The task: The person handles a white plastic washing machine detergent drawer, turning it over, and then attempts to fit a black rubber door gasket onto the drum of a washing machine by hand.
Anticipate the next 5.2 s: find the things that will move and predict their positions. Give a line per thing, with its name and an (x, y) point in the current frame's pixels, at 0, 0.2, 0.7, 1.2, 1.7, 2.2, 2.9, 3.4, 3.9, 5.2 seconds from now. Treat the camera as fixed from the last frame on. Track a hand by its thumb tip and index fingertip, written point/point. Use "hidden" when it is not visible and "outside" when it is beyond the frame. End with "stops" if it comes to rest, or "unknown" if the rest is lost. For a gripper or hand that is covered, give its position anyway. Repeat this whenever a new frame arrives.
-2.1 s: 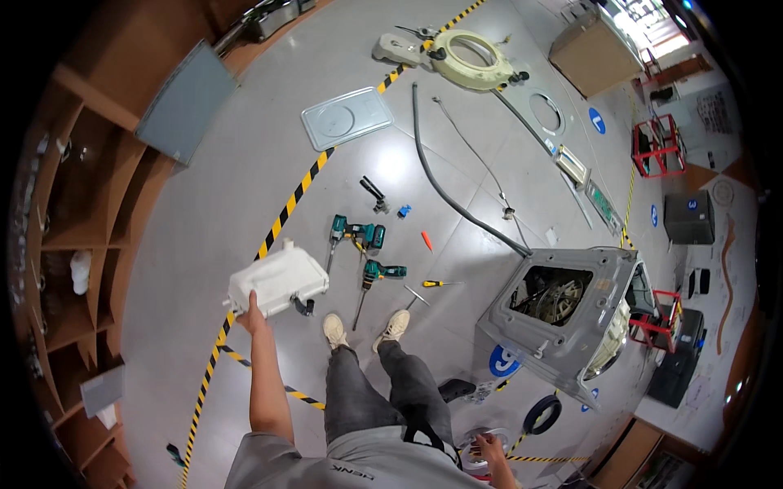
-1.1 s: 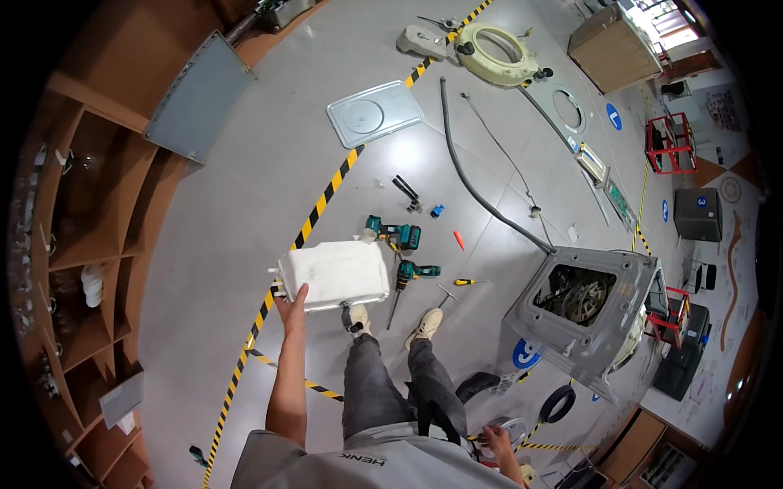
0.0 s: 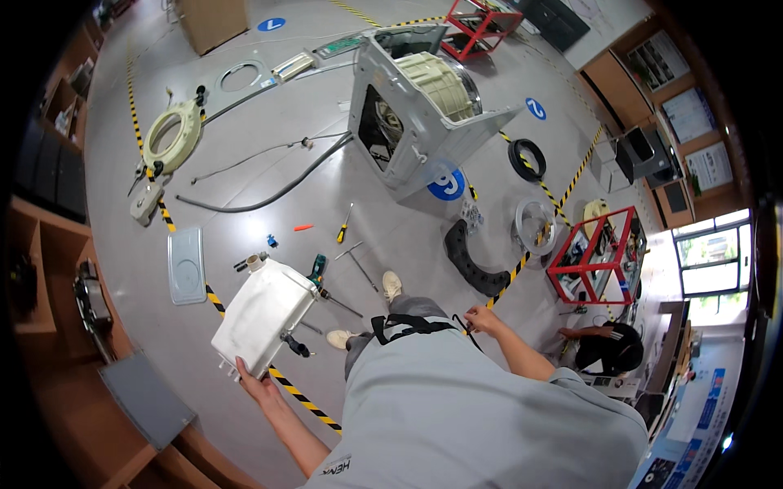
white plastic detergent drawer housing: (266, 315) (285, 290) (319, 265) (288, 343) (267, 348) (265, 337) (279, 339) stops
left hand: (236, 358)/(242, 353) (250, 333)/(253, 332) (279, 305)/(277, 309) (269, 376)/(274, 376) (267, 369)/(269, 379) (270, 361)/(275, 367) (292, 367)/(300, 372) (316, 365)/(322, 369) (385, 406)/(391, 409) (354, 295)/(344, 295)
right hand: (464, 315)/(466, 317) (470, 303)/(471, 305) (483, 284)/(482, 289) (488, 302)/(489, 305) (520, 336)/(524, 340) (510, 317)/(517, 321) (495, 303)/(503, 309) (506, 299)/(512, 305) (497, 311)/(500, 315) (506, 343)/(500, 345)

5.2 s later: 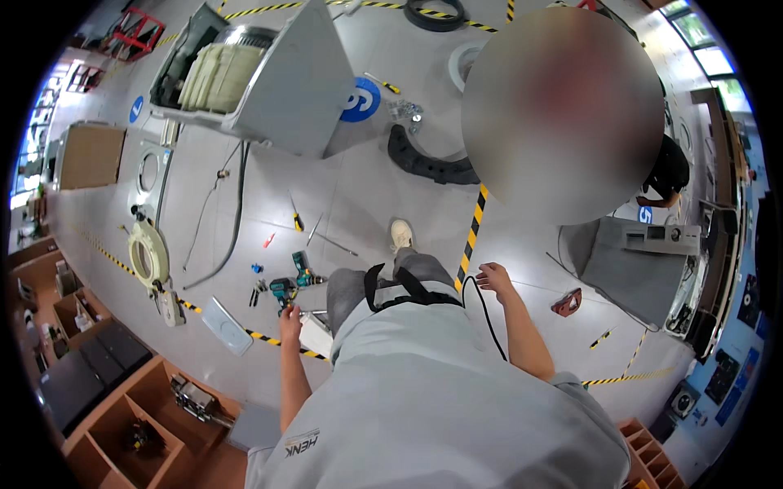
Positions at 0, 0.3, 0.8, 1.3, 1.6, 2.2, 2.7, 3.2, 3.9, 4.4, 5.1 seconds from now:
black rubber door gasket: (434, 12) (434, 12) (434, 12) (434, 12) (434, 12) (434, 12) (434, 12) (436, 14) outside outside outside
left hand: (297, 306)/(295, 306) (289, 267)/(282, 266) (260, 85)/(241, 84) (303, 6)/(293, 6) (308, 8)/(300, 17) (295, 22)/(296, 37) (291, 41)/(288, 59) (274, 52)/(269, 66) (283, 25)/(268, 31) outside unknown
right hand: (482, 266)/(480, 268) (488, 268)/(485, 271) (484, 223)/(481, 228) (480, 129)/(477, 139) (494, 87)/(493, 95) outside outside (417, 19)/(428, 20) outside unknown

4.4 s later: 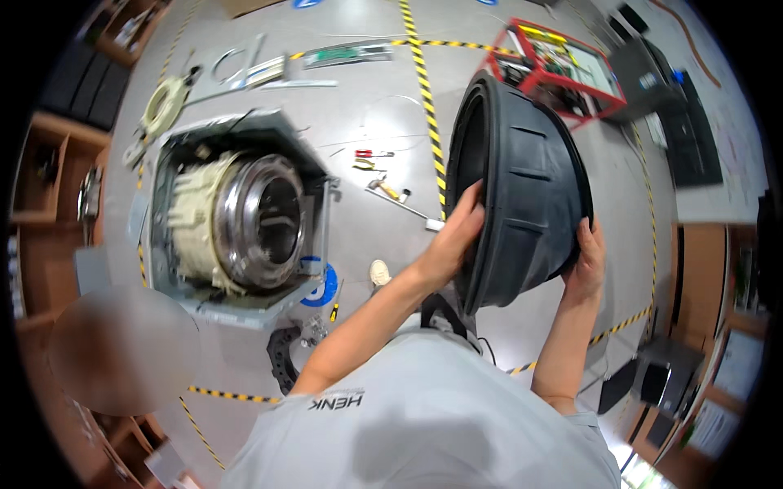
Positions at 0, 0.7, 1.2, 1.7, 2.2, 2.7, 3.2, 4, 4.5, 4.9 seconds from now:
black rubber door gasket: (516, 193) (363, 161) (396, 188) (441, 113) (499, 100) (533, 119) (507, 155) (505, 144) (447, 160) (412, 183)
left hand: (472, 208)/(495, 196) (376, 92)/(355, 77) (271, 228)/(284, 206) (374, 194)/(370, 189) (377, 183)/(370, 180) (415, 174)/(382, 169) (391, 217)/(377, 199) (394, 206)/(382, 194) (453, 192)/(420, 147) (385, 174)/(385, 154)
right hand: (580, 218)/(563, 192) (452, 186)/(442, 105) (413, 49)/(361, 5) (586, 23)/outside (659, 35)/(629, 8) (697, 108)/(671, 61) (680, 65)/(655, 44) (661, 39)/(627, 21) (461, 88)/(458, 55) (450, 121)/(442, 101)

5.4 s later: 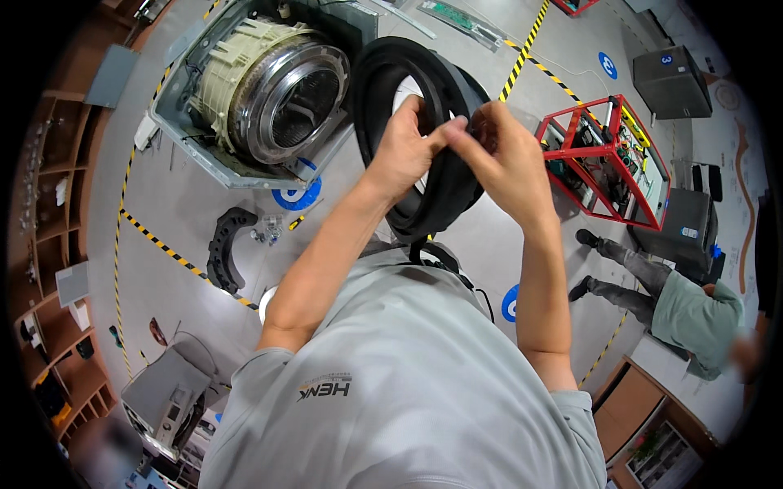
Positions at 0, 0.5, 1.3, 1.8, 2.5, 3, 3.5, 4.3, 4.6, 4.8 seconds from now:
black rubber door gasket: (418, 134) (378, 123) (352, 128) (349, 110) (382, 181) (386, 205) (372, 227) (423, 221) (440, 216) (440, 218)
left hand: (460, 116)/(451, 106) (391, 75)/(393, 69) (219, 106)/(234, 103) (416, 140)/(404, 125) (380, 72)/(322, 88) (347, 103)/(294, 124) (320, 137)/(271, 165) (361, 111)/(322, 91) (388, 104)/(386, 81) (388, 110)/(386, 90)
right hand: (454, 132)/(482, 129) (441, 191)/(449, 167) (378, 107)/(354, 81) (516, 4)/outside (479, 184)/(468, 169) (421, 114)/(431, 95) (386, 121)/(386, 100) (444, 100)/(447, 89) (471, 95)/(473, 87) (472, 101)/(473, 92)

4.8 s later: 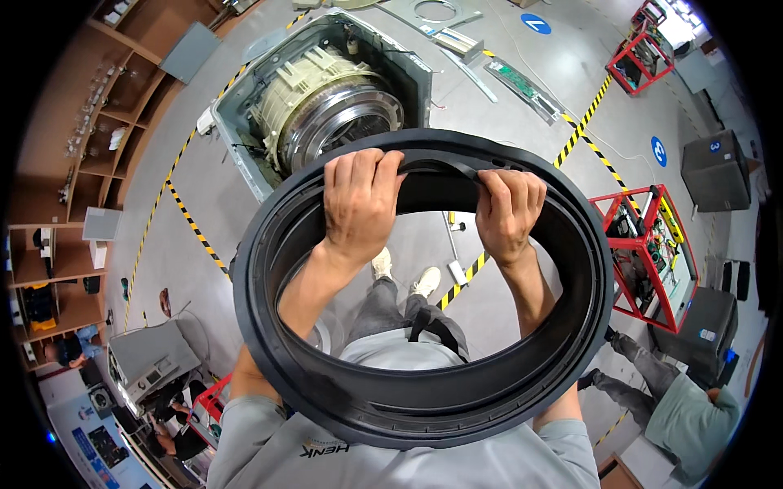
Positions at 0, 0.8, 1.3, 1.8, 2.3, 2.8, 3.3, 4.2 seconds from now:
black rubber door gasket: (422, 287) (459, 252) (367, 271) (405, 298) (418, 296) (411, 295) (419, 260) (420, 260)
left hand: (400, 175)/(399, 156) (450, 167)/(457, 141) (408, 195)/(408, 176) (405, 239)/(398, 227) (419, 238)/(415, 229) (418, 236)/(412, 229) (418, 226)/(409, 213) (419, 222)/(415, 208)
right hand: (485, 179)/(484, 171) (474, 175)/(483, 170) (443, 216)/(448, 214) (429, 241)/(441, 235) (442, 243)/(452, 236) (441, 239)/(451, 232) (438, 230)/(450, 220) (443, 226)/(456, 221)

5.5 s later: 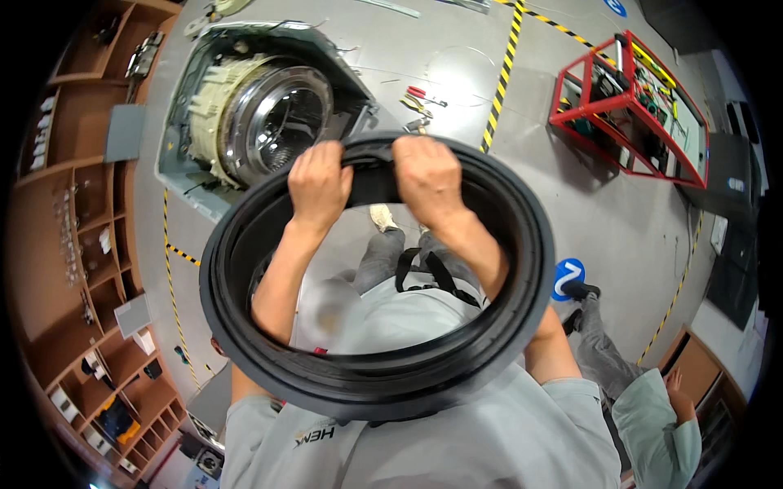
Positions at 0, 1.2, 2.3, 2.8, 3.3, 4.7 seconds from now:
black rubber door gasket: (377, 276) (297, 240) (345, 155) (349, 173) (359, 220) (361, 162)
left hand: (346, 167)/(339, 155) (276, 193)/(265, 189) (308, 145)/(300, 144) (310, 167)/(300, 167) (308, 203)/(300, 204) (330, 150)/(321, 148)
right hand: (402, 160)/(405, 161) (289, 166)/(287, 162) (319, 120)/(314, 112) (318, 139)/(308, 132) (327, 173)/(318, 165) (343, 127)/(336, 118)

